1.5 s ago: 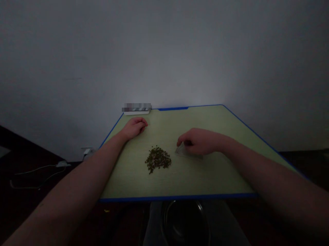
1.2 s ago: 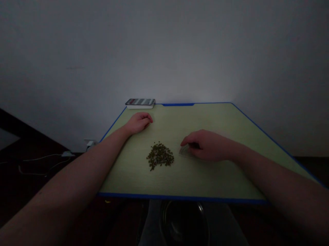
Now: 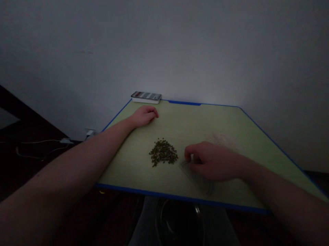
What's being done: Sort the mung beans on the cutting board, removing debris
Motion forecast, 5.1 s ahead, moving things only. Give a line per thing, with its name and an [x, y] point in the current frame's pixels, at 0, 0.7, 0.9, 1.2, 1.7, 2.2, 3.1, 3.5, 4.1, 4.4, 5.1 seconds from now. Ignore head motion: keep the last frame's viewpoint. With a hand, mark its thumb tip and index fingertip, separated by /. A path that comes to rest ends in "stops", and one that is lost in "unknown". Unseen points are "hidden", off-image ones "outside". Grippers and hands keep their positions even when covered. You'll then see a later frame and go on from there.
clear plastic protractor: [199, 178] [194, 176] [199, 168] [195, 174] [201, 164] [195, 156] [193, 157] [192, 158] [188, 164] [187, 178] [186, 183]
small clump of bean debris: hidden hidden hidden hidden hidden hidden [178, 160] [178, 162] [178, 167] [179, 184] [175, 194]
right hand: [195, 164]/[189, 164] [192, 163]/[187, 161] [197, 155]/[192, 154] [194, 161]/[186, 159] [199, 152]/[193, 151] [194, 148]/[189, 146] [191, 152]/[181, 153] [190, 154]/[179, 154] [186, 159]/[175, 160] [185, 174]/[175, 177] [186, 181]/[173, 185]

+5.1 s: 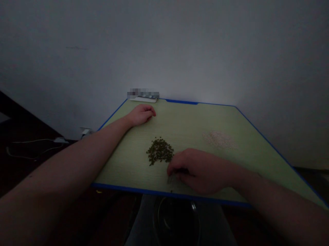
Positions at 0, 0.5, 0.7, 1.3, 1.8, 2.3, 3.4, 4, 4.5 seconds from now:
clear plastic protractor: [182, 181] [199, 170] [197, 166] [188, 160] [188, 163] [195, 169] [195, 165] [196, 165] [191, 158]
right hand: [183, 179]/[170, 183] [196, 166]/[187, 167] [194, 157]/[187, 158] [186, 155]/[176, 156] [186, 158]/[177, 160] [191, 165]/[184, 167] [190, 156]/[184, 157] [191, 154]/[185, 154] [186, 152]/[178, 151]

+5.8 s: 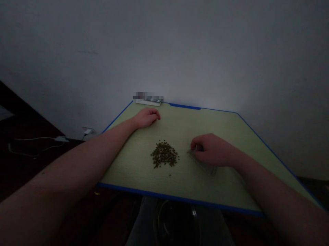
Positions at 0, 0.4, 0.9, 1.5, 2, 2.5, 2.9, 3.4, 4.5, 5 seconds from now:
clear plastic protractor: [203, 161] [203, 161] [216, 152] [199, 164] [192, 170] [187, 190] [201, 192] [196, 177] stops
right hand: [198, 152]/[193, 153] [201, 152]/[194, 151] [210, 144]/[206, 145] [194, 157]/[187, 158] [189, 166]/[180, 168] [183, 184]/[172, 189] [195, 187]/[187, 188] [191, 163]/[187, 162] [195, 160]/[191, 161] [195, 161]/[192, 162]

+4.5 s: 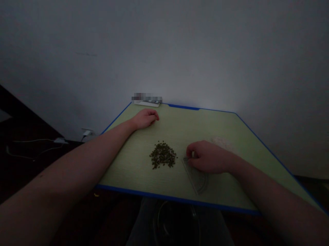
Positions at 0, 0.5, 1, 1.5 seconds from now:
left hand: [156, 120]/[158, 121] [156, 119]/[158, 121] [156, 119]/[158, 121] [153, 114]/[152, 102]

